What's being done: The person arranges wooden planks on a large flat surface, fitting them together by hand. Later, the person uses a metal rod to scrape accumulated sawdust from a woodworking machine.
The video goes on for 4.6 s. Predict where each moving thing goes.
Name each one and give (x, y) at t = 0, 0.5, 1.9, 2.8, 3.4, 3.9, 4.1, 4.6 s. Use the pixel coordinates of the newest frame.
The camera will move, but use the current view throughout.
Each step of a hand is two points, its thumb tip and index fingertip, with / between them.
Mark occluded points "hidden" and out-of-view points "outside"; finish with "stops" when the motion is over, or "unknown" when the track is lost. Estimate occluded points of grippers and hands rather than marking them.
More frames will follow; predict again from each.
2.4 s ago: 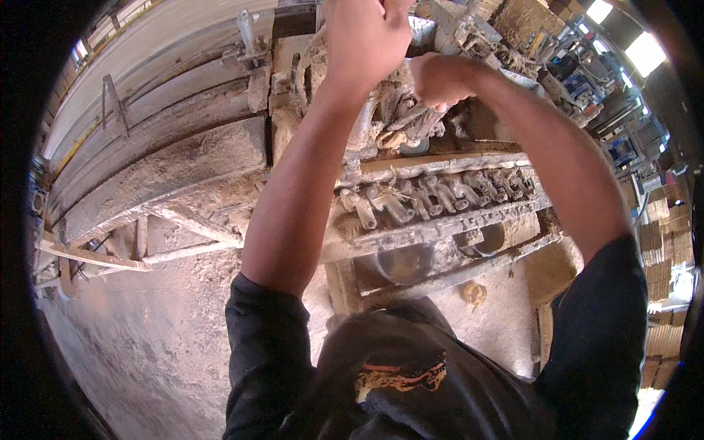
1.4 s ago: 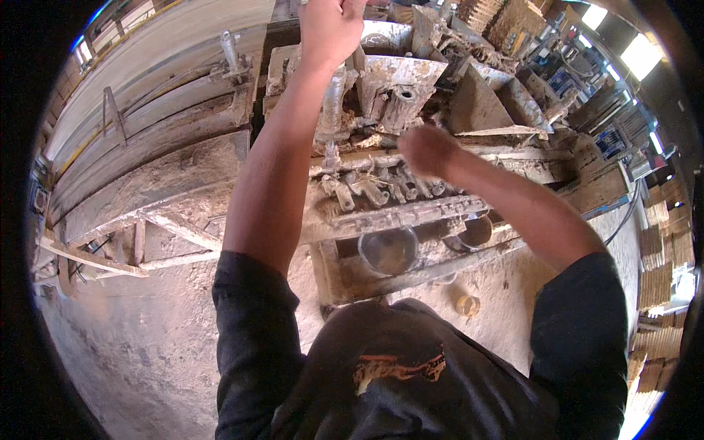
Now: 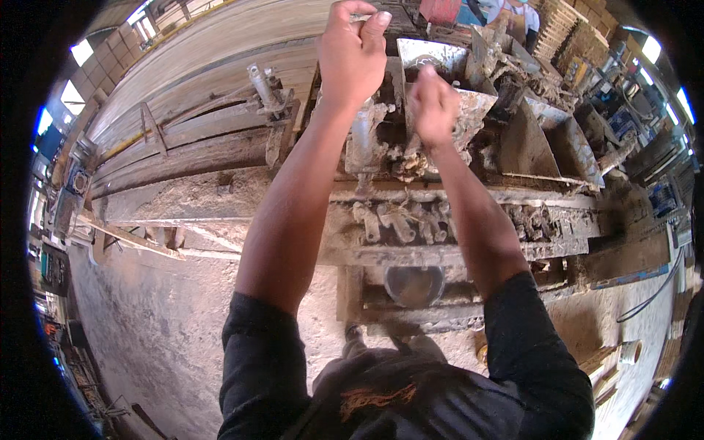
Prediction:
flat metal scraping rod: (415, 143) (443, 126) (427, 129) (422, 169) (463, 204) (458, 206) (482, 162) (469, 203)
left hand: (387, 16)/(375, 13) (380, 14)/(373, 12) (375, 10)/(372, 7) (391, 5)/(380, 4) (380, 1)/(369, 1) (380, 6)/(373, 2) outside (378, 4)/(373, 1)
right hand: (427, 62)/(413, 89) (495, 79)/(484, 117) (442, 76)/(436, 110) (448, 154)/(437, 185) (480, 239)/(480, 226) (468, 242)/(471, 227) (492, 175)/(499, 185) (493, 228)/(492, 213)

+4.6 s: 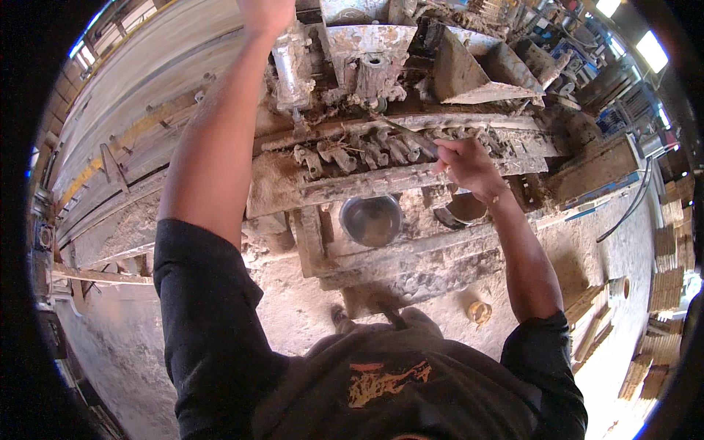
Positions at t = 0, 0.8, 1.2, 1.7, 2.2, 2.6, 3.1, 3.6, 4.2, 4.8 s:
flat metal scraping rod: (409, 134) (364, 117) (403, 130) (373, 103) (388, 102) (402, 101) (419, 104) (401, 118) (411, 123) (420, 129)
right hand: (439, 151)/(436, 140) (388, 151)/(398, 155) (429, 152)/(423, 148) (398, 111)/(402, 113) (395, 83)/(406, 88) (439, 104)/(438, 108) (448, 106)/(451, 108) (414, 148)/(418, 147) (417, 88)/(417, 87) (444, 153)/(446, 150)

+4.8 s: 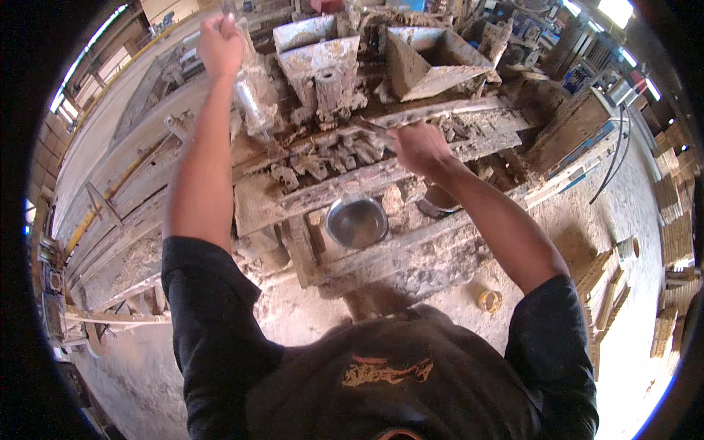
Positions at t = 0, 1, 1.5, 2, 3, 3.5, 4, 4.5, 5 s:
flat metal scraping rod: (374, 129) (380, 104) (383, 95) (413, 117) (390, 111) (378, 93) (377, 93) (378, 98) (389, 113)
left hand: (233, 19)/(226, 23) (230, 23)/(226, 27) (219, 30)/(213, 32) (216, 28)/(212, 30) (209, 29)/(206, 36) (216, 24)/(213, 29) (207, 28)/(205, 30) (213, 26)/(213, 26) (224, 22)/(233, 25)
right hand: (400, 145)/(403, 142) (386, 102)/(388, 102) (390, 114)/(392, 114) (416, 117)/(417, 124) (408, 130)/(410, 130) (386, 117)/(391, 118) (392, 125)/(396, 126) (390, 124)/(393, 126) (405, 123)/(411, 126)

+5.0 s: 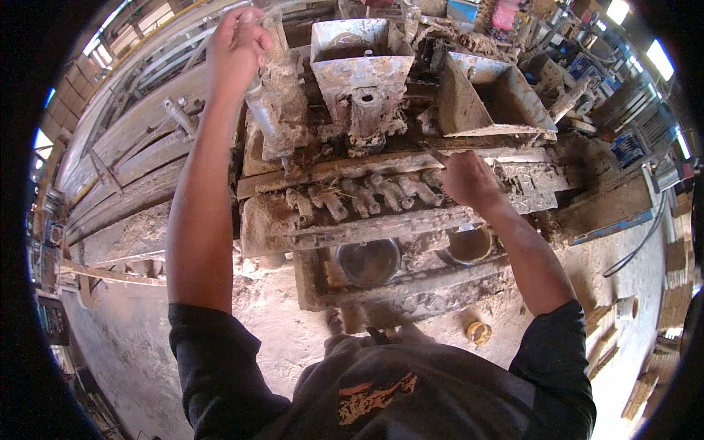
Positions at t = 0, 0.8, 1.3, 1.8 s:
flat metal scraping rod: (435, 153) (431, 155) (429, 156) (437, 112)
left hand: (251, 13)/(264, 15) (245, 3)/(256, 0) (257, 10)/(271, 11) (253, 10)/(271, 11)
right hand: (450, 171)/(455, 174) (404, 155)/(405, 145) (449, 175)/(450, 167) (470, 126)/(467, 125)

